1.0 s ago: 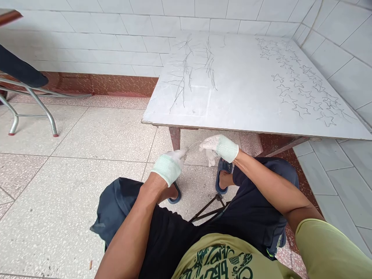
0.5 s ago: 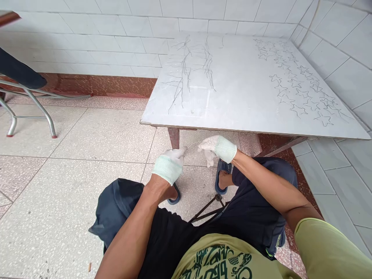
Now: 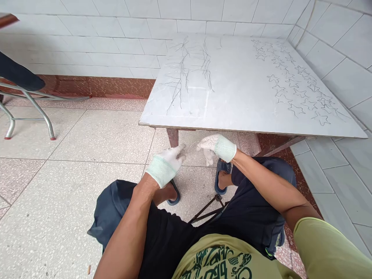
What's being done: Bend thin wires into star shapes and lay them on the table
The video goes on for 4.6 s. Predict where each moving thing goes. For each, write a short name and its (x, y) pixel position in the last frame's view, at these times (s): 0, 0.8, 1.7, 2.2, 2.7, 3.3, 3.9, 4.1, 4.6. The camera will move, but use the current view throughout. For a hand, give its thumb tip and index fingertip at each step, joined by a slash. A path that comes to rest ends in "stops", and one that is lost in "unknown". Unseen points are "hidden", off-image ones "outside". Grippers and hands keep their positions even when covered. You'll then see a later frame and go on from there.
thin metal wire: (191, 147) (191, 152) (189, 150) (188, 154) (190, 159) (188, 152) (186, 157) stops
left hand: (182, 155)/(184, 147) (187, 157)/(192, 151) (186, 157)/(189, 156) (184, 155)/(188, 156) (186, 161)/(190, 162) (184, 150)/(187, 151) (179, 153)/(186, 155) (178, 153)/(185, 156) (179, 157)/(184, 159)
right hand: (195, 147)/(198, 152) (194, 151)/(196, 155) (192, 148)/(194, 154) (184, 156)/(187, 163) (189, 161)/(192, 165) (191, 148)/(192, 159) (187, 157)/(189, 163) (187, 159)/(186, 163) (192, 158)/(191, 164)

